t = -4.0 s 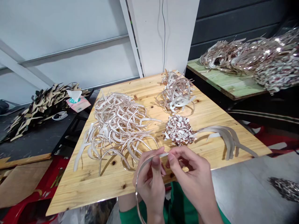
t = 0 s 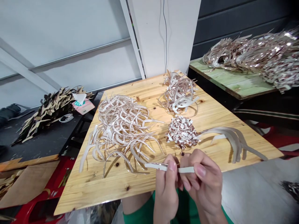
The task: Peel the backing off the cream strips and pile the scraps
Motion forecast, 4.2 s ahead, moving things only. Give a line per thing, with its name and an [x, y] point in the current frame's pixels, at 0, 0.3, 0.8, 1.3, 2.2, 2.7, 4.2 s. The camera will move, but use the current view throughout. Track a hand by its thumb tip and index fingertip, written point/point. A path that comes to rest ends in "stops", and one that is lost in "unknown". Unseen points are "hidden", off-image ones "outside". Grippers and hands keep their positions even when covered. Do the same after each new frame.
cream strip with metallic backing: [164, 167] [173, 167] [177, 167] [156, 168] [154, 163] [161, 163] [150, 163]
left hand: [172, 160]/[178, 179] [169, 154]/[173, 176] [165, 152]/[166, 172] [144, 169]/[157, 177] [159, 161]/[170, 168] [155, 160]/[170, 168] [156, 158]/[166, 165]
right hand: [194, 163]/[195, 181] [196, 150]/[195, 170] [237, 176]/[233, 196] [165, 159]/[172, 170] [172, 158]/[173, 173] [181, 151]/[182, 168] [165, 161]/[170, 175]

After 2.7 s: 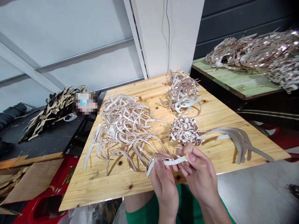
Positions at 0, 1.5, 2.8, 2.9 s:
cream strip with metallic backing: [164, 162] [154, 161] [167, 159] [168, 158]
left hand: [159, 158]/[173, 166] [159, 157]/[169, 164] [158, 157]/[169, 161] [158, 156]/[168, 157]
right hand: [185, 150]/[186, 167] [169, 159]/[174, 173] [200, 148]/[198, 161] [199, 148]/[197, 162]

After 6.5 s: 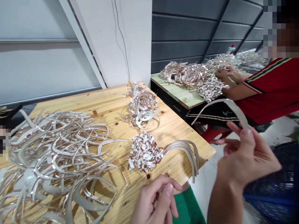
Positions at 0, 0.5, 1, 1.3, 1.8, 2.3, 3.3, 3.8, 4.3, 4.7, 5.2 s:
cream strip with metallic backing: [231, 105] outside outside outside outside outside [101, 210] [119, 212] [119, 214] outside outside
left hand: [173, 182]/[179, 192] [140, 193]/[150, 179] [122, 196]/[134, 187] [125, 202]/[137, 188] [129, 197]/[139, 185] [128, 201]/[141, 188] [123, 216]/outside outside outside outside outside
right hand: [243, 133]/[239, 126] [153, 177]/[146, 188] [135, 191]/[126, 201] [139, 196]/[132, 203] [141, 185]/[132, 192] [138, 191]/[135, 194] outside outside outside outside [159, 213]/outside

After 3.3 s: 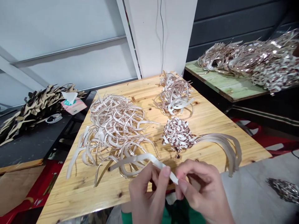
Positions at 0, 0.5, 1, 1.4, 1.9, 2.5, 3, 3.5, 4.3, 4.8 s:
cream strip with metallic backing: [147, 157] [161, 161] [162, 162] [170, 186] [165, 177] [162, 178] [154, 177] [166, 173] [166, 171] [158, 166]
left hand: [164, 165]/[160, 192] [173, 189]/[179, 198] [167, 187]/[173, 193] [160, 181]/[170, 194] [141, 170]/[152, 186] [147, 178]/[161, 190] [164, 169]/[170, 182] [158, 162]/[171, 179] [172, 163]/[182, 181] [140, 173]/[158, 178]
right hand: [173, 181]/[176, 186] [171, 186]/[179, 199] [169, 193]/[183, 205] [187, 195]/[191, 206] [198, 167]/[195, 183] [208, 172]/[173, 184] [170, 172]/[177, 193] [189, 159]/[194, 182] [212, 154]/[216, 178] [219, 153]/[202, 165]

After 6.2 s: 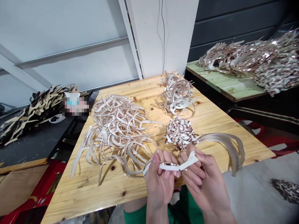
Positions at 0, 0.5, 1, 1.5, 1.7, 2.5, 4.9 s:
cream strip with metallic backing: [169, 167] [159, 173] [156, 174] [158, 173] [157, 176] [153, 168] hidden
left hand: [157, 151]/[161, 174] [147, 168]/[161, 184] [168, 161]/[174, 177] [166, 163]/[171, 180] [163, 166]/[167, 181] [162, 162]/[170, 169] unknown
right hand: [192, 150]/[199, 167] [169, 160]/[175, 176] [176, 158]/[180, 177] [190, 153]/[198, 169] [197, 151]/[204, 167] [184, 151]/[182, 163] [242, 140]/[240, 148]

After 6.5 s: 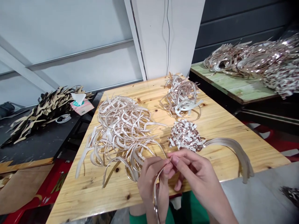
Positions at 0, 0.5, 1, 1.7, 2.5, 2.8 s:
cream strip with metallic backing: [155, 190] [148, 189] [139, 168] [166, 165] [181, 187] [183, 185]
left hand: [167, 163]/[170, 162] [167, 169]/[171, 171] [165, 167]/[163, 192] unknown
right hand: [170, 159]/[168, 161] [171, 166]/[176, 174] [176, 179]/[181, 186] [176, 196]/[183, 201] [200, 184]/[197, 191] [216, 182]/[210, 188]

